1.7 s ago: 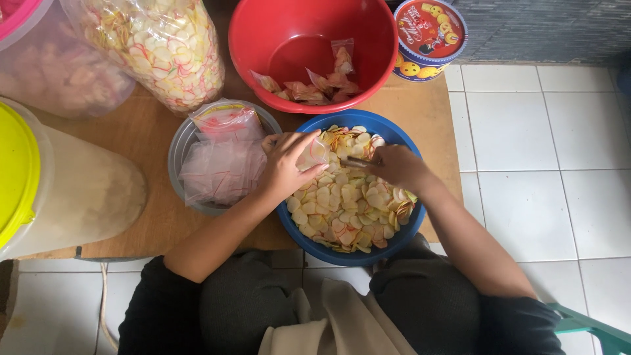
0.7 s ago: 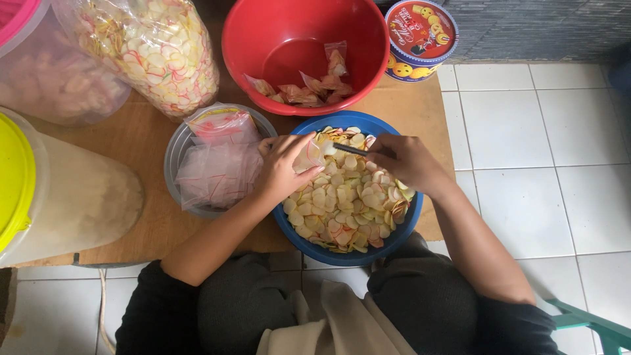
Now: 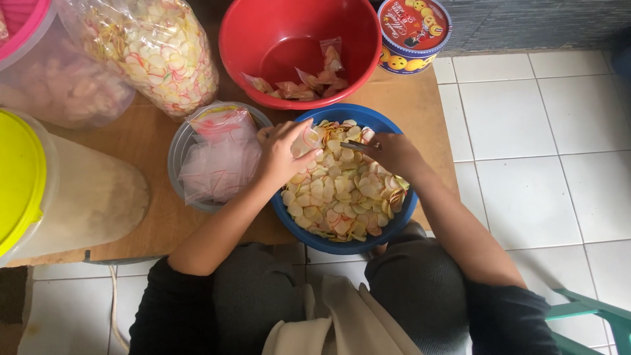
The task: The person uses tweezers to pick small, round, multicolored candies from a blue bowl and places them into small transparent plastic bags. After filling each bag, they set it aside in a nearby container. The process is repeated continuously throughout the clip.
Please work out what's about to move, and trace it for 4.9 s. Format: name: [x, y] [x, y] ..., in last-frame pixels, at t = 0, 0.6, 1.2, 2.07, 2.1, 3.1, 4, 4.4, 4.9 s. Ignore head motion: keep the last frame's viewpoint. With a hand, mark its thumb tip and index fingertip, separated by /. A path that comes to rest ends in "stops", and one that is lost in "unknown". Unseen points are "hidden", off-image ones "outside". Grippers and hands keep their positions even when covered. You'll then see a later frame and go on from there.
metal tweezers: [361, 147] [359, 147] [366, 154] [341, 158] [339, 158] [352, 143] [362, 138] [360, 147] [352, 142]
small clear zip bag: [308, 142] [311, 146] [321, 150] [302, 154] [300, 152] [310, 152] stops
left hand: [319, 153]/[311, 121] [321, 159]/[316, 127] [330, 165]/[326, 134] [316, 164]/[310, 134] [315, 164]/[309, 134] [324, 166]/[320, 134] stops
right hand: [362, 151]/[369, 149] [364, 151]/[367, 147] [371, 158]/[374, 152] [350, 163]/[351, 154] [347, 164]/[348, 155] [362, 149]/[360, 144] [367, 145]/[370, 139] [369, 155]/[369, 150] [364, 150]/[362, 143]

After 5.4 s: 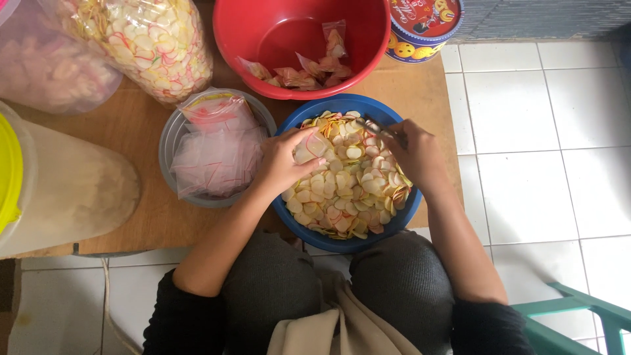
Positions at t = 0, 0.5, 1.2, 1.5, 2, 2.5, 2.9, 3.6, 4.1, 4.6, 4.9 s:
metal tweezers: [379, 129] [377, 133] [361, 144] [347, 151] [403, 137] [396, 137] [389, 131] [390, 143] [411, 153] [401, 142] [398, 141]
right hand: [384, 141]/[389, 131] [376, 141]/[382, 131] [367, 155]/[368, 139] [353, 161]/[350, 146] [397, 144]/[403, 132] [398, 143]/[399, 140] [396, 137]/[397, 132] [394, 149]/[395, 135] [415, 160]/[420, 152] [405, 151]/[410, 148] [405, 146]/[406, 146]

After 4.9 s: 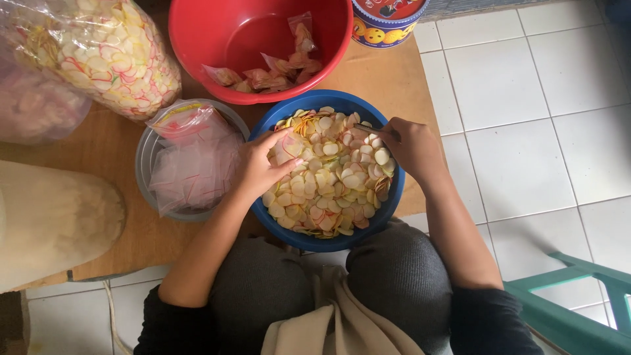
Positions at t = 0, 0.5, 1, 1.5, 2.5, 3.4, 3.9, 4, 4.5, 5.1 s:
metal tweezers: [375, 131] [335, 147] [319, 153] [348, 149] [321, 158] [310, 149] [338, 146] [338, 144] [339, 133] [318, 148]
left hand: [303, 162]/[296, 129] [302, 163]/[294, 130] [298, 167]/[291, 132] [291, 163]/[283, 130] [295, 168]/[290, 136] [298, 168]/[294, 137] [292, 165]/[285, 131] [291, 165]/[286, 132] [291, 164]/[283, 131] [295, 164]/[287, 136]
right hand: [382, 136]/[383, 136] [348, 152]/[343, 149] [333, 156]/[330, 153] [353, 156]/[356, 148] [332, 160]/[331, 159] [321, 155]/[323, 150] [346, 150]/[352, 145] [344, 147]/[347, 142] [350, 139]/[347, 136] [330, 151]/[325, 147]

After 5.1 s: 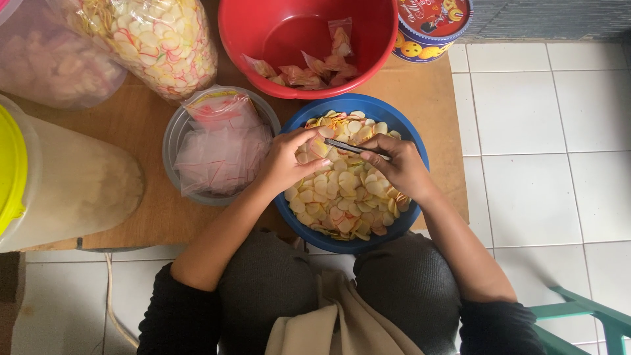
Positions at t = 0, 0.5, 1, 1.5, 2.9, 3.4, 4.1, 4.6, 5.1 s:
metal tweezers: [352, 148] [365, 133] [356, 151] [365, 135] [377, 141] [374, 138] [358, 147] [354, 150] [367, 132]
left hand: [326, 161]/[323, 133] [323, 159]/[322, 127] [326, 158]/[319, 119] [330, 157]/[323, 128] [331, 166]/[334, 132] [331, 167]/[335, 134] [335, 163]/[330, 131] [335, 168]/[332, 139] [335, 163]/[333, 136]
right hand: [363, 152]/[359, 148] [375, 143]/[376, 138] [363, 155]/[366, 151] [374, 144]/[373, 141] [375, 147]/[387, 142] [373, 145]/[379, 140] [363, 157]/[364, 142] [357, 161]/[358, 145] [373, 144]/[374, 128]

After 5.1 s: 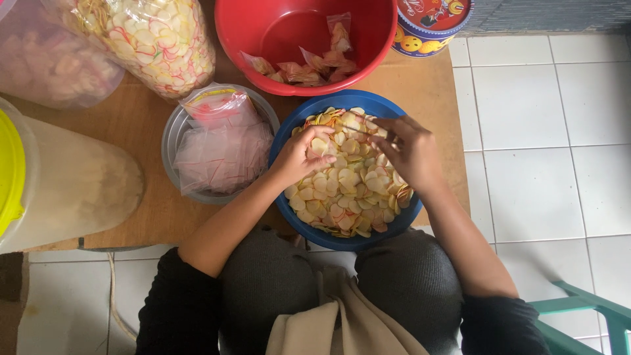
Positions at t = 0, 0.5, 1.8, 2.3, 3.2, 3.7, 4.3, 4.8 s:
metal tweezers: [367, 126] [377, 130] [353, 151] [350, 157] [362, 133] hidden hidden hidden
small clear zip bag: [318, 147] [320, 146] [324, 148] [323, 152] [314, 141] [323, 144] [331, 156] [313, 108]
left hand: [335, 159]/[333, 131] [336, 160]/[334, 128] [337, 164]/[333, 131] [334, 169]/[332, 145] [330, 158]/[325, 127] [323, 138]/[321, 134] [326, 148]/[324, 142] [295, 95]/[298, 93]
right hand: [373, 139]/[374, 123] [376, 138]/[381, 123] [362, 157]/[359, 149] [355, 163]/[356, 158] [373, 141]/[374, 135] [336, 154]/[339, 133] [332, 146]/[335, 146] [318, 90]/[319, 91]

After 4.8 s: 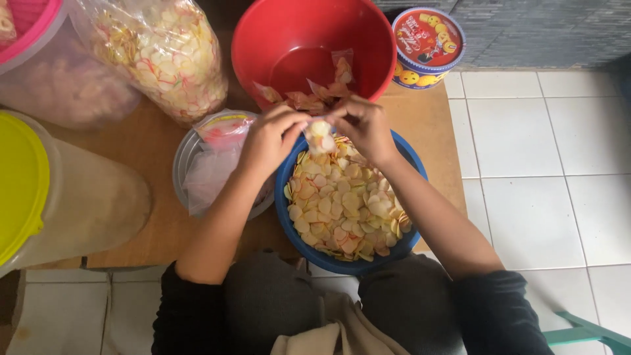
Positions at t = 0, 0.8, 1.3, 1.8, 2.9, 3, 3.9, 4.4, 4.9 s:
small clear zip bag: [319, 135] [294, 90] [299, 99] [308, 103] stops
small clear zip bag: hidden hidden hidden hidden [306, 181] [326, 180] [367, 173] [355, 169] [351, 167]
left hand: [304, 123]/[308, 121] [274, 71]/[274, 76] [229, 104]/[226, 96] [214, 188]/[206, 163] [320, 190]/[314, 146] [341, 187]/[337, 142] [370, 185]/[376, 149] [362, 184]/[361, 141] [360, 178]/[362, 147]
right hand: [325, 119]/[327, 120] [299, 73]/[296, 71] [290, 91]/[284, 88] [233, 189]/[217, 177] [309, 174]/[307, 164] [331, 166]/[326, 159] [373, 155]/[378, 164] [361, 159]/[362, 163] [359, 162]/[359, 161]

